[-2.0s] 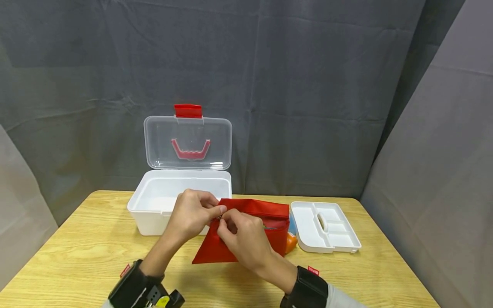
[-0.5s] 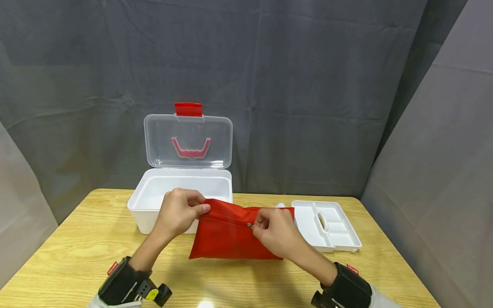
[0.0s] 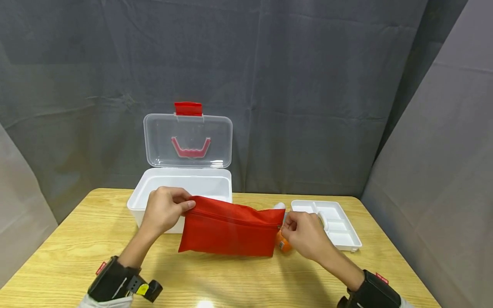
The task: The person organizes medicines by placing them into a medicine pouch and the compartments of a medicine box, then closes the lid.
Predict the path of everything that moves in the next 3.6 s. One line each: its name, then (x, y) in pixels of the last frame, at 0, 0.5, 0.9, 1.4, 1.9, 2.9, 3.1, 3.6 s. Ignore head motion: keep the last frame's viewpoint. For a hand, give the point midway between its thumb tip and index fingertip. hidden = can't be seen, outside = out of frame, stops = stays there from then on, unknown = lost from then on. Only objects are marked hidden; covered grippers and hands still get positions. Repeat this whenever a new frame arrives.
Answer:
red zipper pouch: (232, 228) (232, 230) (232, 230) (232, 232) (230, 234) (230, 236) (229, 237) (226, 216)
left hand: (203, 201) (201, 203) (201, 204) (200, 209) (198, 214) (197, 230) (196, 232) (191, 207)
right hand: (292, 229) (296, 228) (295, 229) (286, 227) (282, 229) (278, 236) (278, 238) (279, 220)

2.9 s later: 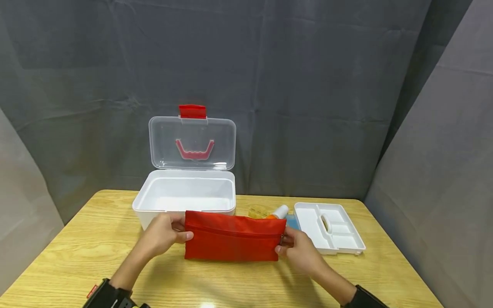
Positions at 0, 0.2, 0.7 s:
red zipper pouch: (233, 238) (233, 238) (230, 217)
left hand: (201, 231) (200, 233) (195, 208)
right hand: (281, 238) (281, 240) (283, 221)

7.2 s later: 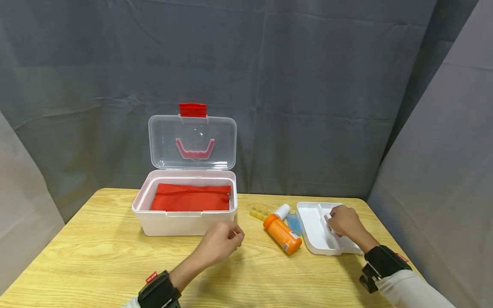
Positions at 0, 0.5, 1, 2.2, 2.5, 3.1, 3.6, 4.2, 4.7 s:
white compartment tray: (331, 228) (331, 217) (306, 221) (251, 259) (248, 261) stops
left hand: (250, 235) (248, 231) (246, 217) (225, 232) (223, 236) (225, 241) stops
right hand: (336, 221) (337, 206) (309, 206) (252, 242) (250, 246) (250, 249) (251, 249) (265, 228) (286, 217)

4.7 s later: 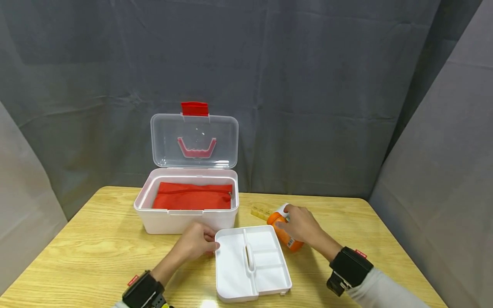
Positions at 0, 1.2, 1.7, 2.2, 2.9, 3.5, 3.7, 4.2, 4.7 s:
orange medicine bottle: (284, 233) (285, 230) (266, 225) (237, 245) (233, 262) (230, 262) stops
right hand: (287, 216) (292, 224) (274, 220) (245, 236) (234, 248) (234, 248) (233, 248) (232, 249) (234, 242)

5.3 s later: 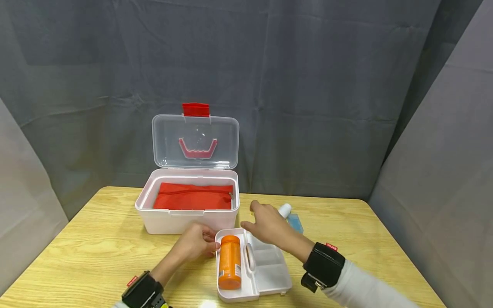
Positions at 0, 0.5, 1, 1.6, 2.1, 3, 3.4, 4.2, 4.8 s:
blue pill organizer: (296, 223) (296, 223) (296, 229) (296, 228) (296, 226) (284, 220) (273, 238) (267, 276) (267, 278)
right hand: (254, 216) (285, 205) (296, 217) (301, 220) (304, 218) (290, 215) (278, 232) (277, 266) (278, 272)

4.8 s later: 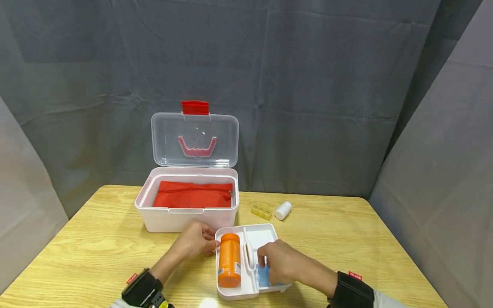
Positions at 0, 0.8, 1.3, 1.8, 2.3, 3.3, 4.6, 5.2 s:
right hand: (278, 270) (275, 261) (276, 230) (290, 210) (288, 206) (289, 213) stops

